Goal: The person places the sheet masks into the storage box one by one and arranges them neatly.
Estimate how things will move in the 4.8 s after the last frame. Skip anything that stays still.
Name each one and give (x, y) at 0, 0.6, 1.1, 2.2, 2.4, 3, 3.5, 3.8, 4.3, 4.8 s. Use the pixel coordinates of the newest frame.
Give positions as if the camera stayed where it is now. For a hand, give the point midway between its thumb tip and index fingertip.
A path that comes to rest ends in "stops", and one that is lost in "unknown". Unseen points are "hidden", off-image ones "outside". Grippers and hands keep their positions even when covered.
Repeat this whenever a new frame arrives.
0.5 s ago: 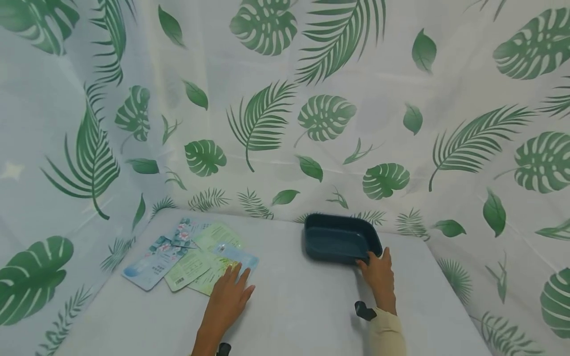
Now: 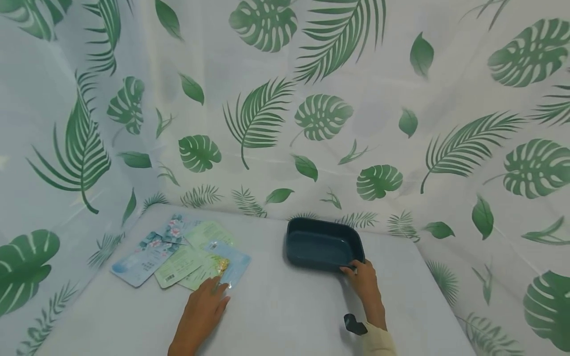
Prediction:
dark teal storage box: (324, 245) (306, 269) (298, 285) stops
green sheet mask packet: (179, 266) (179, 266) (184, 260) (180, 256) (183, 252) (212, 247) (273, 274) (289, 285) (300, 290) (303, 292)
left hand: (239, 291) (215, 283) (194, 270) (190, 264) (188, 260) (200, 245) (263, 261) (282, 267) (296, 281) (291, 283)
right hand: (356, 267) (339, 296) (328, 316) (344, 294) stops

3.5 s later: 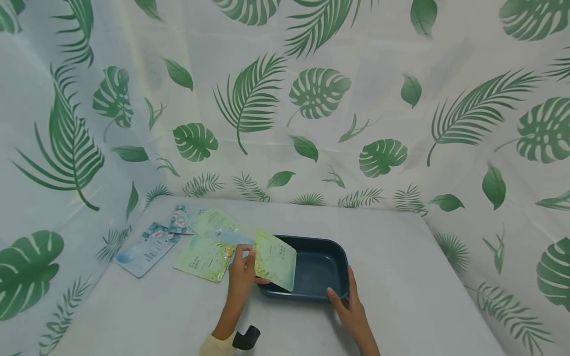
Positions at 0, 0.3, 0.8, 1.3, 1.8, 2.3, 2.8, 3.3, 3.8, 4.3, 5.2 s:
green sheet mask packet: (275, 260) (293, 270) (305, 273) (307, 273) (307, 271) (306, 273) (313, 274) stops
left hand: (266, 248) (285, 253) (301, 265) (296, 267) (296, 267) (299, 263) (258, 250) (203, 263) (209, 258) (200, 260) (196, 256)

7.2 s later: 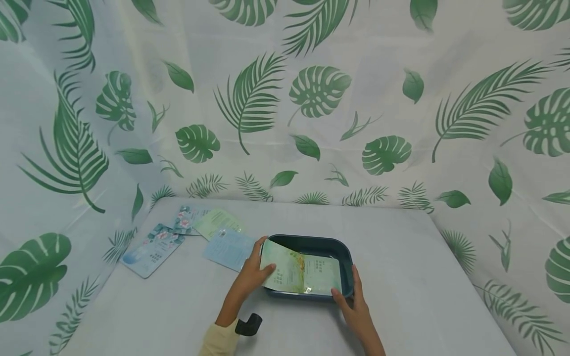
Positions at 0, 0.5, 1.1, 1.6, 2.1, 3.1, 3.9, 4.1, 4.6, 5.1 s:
green sheet mask packet: (282, 268) (298, 272) (304, 273) (307, 272) (311, 273) (309, 271) (300, 272) (312, 269) stops
left hand: (281, 250) (292, 255) (297, 262) (300, 264) (303, 266) (299, 269) (302, 263) (283, 249) (229, 245) (235, 249)

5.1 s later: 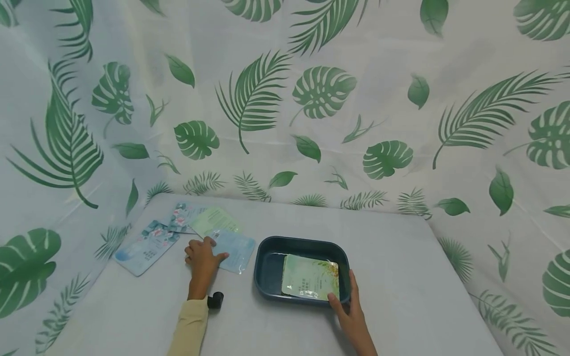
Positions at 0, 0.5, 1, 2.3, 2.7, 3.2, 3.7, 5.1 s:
plain light blue sheet mask packet: (230, 251) (225, 256) (222, 255) (288, 269) (297, 270) (304, 276) (308, 279) (312, 279)
left hand: (231, 249) (225, 255) (218, 252) (289, 260) (295, 260) (297, 264) (298, 266) (301, 272)

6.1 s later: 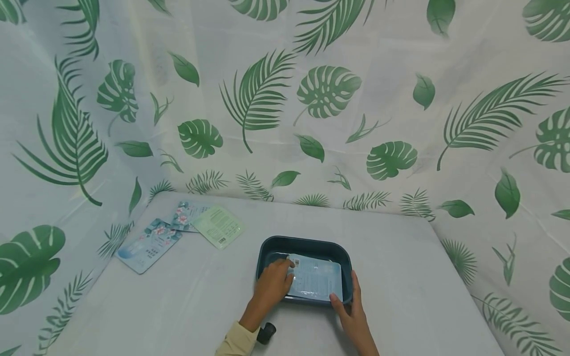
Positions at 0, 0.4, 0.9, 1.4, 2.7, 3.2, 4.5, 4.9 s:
left hand: (303, 270) (303, 268) (299, 260) (247, 250) (222, 228) (217, 233) (216, 231) (216, 225)

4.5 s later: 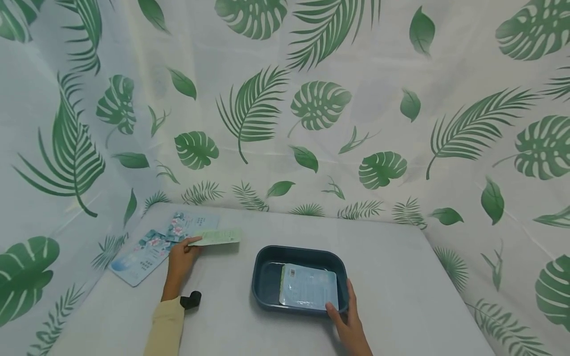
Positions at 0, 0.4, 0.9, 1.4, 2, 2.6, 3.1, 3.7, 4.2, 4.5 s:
green sheet mask packet: (215, 237) (217, 238) (233, 250) (236, 247) (286, 277) (303, 286) (302, 286) (307, 285) stops
left hand: (211, 240) (211, 234) (227, 234) (227, 231) (287, 253) (295, 267) (294, 265) (298, 268) stops

